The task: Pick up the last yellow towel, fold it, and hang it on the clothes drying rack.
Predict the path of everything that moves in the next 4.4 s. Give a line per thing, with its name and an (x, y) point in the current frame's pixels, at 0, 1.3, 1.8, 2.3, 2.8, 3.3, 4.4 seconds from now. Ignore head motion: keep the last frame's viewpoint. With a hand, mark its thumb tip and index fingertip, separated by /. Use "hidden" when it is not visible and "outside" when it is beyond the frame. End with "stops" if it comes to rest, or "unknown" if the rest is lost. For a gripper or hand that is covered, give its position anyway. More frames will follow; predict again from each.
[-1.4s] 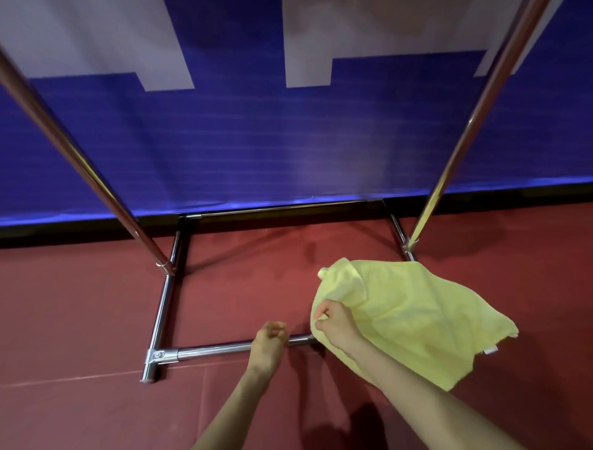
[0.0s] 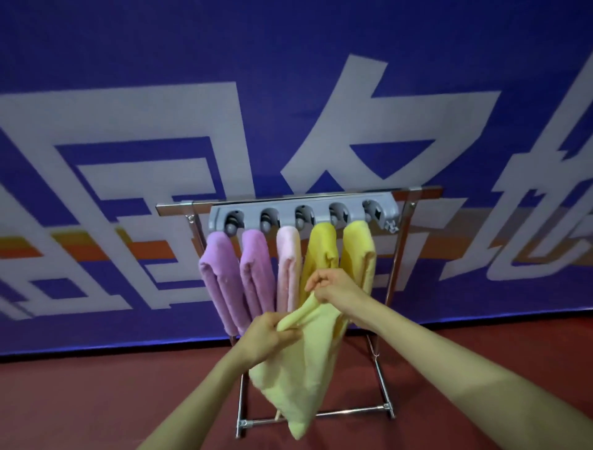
pale yellow towel: (301, 364) (301, 332) (311, 320) (344, 312) (331, 334) (324, 351) (314, 344)
left hand: (299, 334)/(296, 336) (327, 256)/(316, 260) (274, 316)/(249, 317) (250, 307)/(244, 321) (288, 263)/(304, 273) (310, 273)/(323, 273) (290, 256)/(305, 264)
right hand: (318, 298)/(307, 293) (328, 246)/(320, 246) (336, 217)/(332, 217) (397, 207)/(392, 211) (375, 234)/(373, 237) (323, 266)/(319, 265) (316, 302)/(338, 301)

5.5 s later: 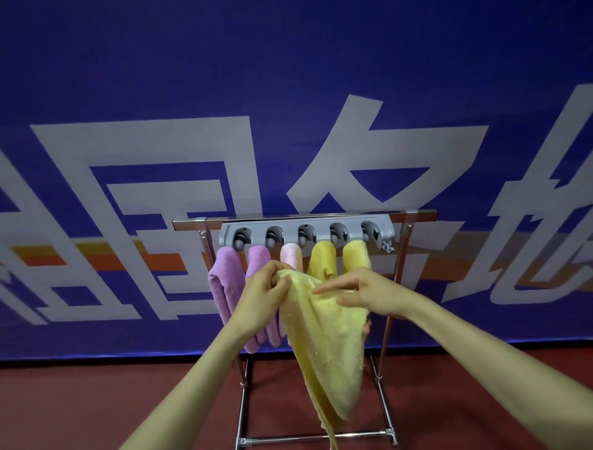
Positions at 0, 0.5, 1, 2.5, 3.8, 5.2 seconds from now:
pale yellow towel: (327, 343) (303, 350) (306, 354) (320, 346) (326, 300) (366, 309)
left hand: (284, 277)/(296, 274) (294, 277)/(308, 276) (291, 277)/(296, 278) (304, 275)/(297, 281) (310, 313)/(313, 327) (334, 316)/(334, 322)
right hand: (339, 300)/(310, 292) (344, 297)/(323, 302) (321, 289)/(314, 283) (321, 280)/(320, 265) (395, 178)/(399, 171) (408, 273)/(381, 266)

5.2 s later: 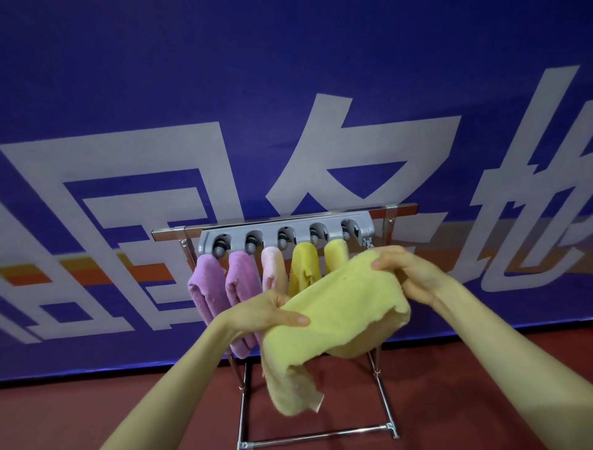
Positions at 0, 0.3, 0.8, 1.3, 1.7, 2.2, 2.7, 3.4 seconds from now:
pale yellow towel: (338, 311) (342, 315) (412, 307) (408, 270) (384, 264) (374, 274) (377, 270) (375, 268)
left hand: (308, 319)/(307, 326) (324, 306)/(328, 309) (381, 294)/(385, 295) (369, 254)/(384, 263) (359, 248)/(369, 246) (358, 251)/(360, 255) (372, 260)/(358, 247) (373, 265)/(379, 247)
right hand: (375, 273)/(352, 266) (375, 293)/(356, 289) (418, 263)/(409, 255) (402, 239)/(392, 230) (384, 234)/(376, 228) (371, 249)/(376, 250) (386, 258)/(375, 249) (381, 257)/(372, 247)

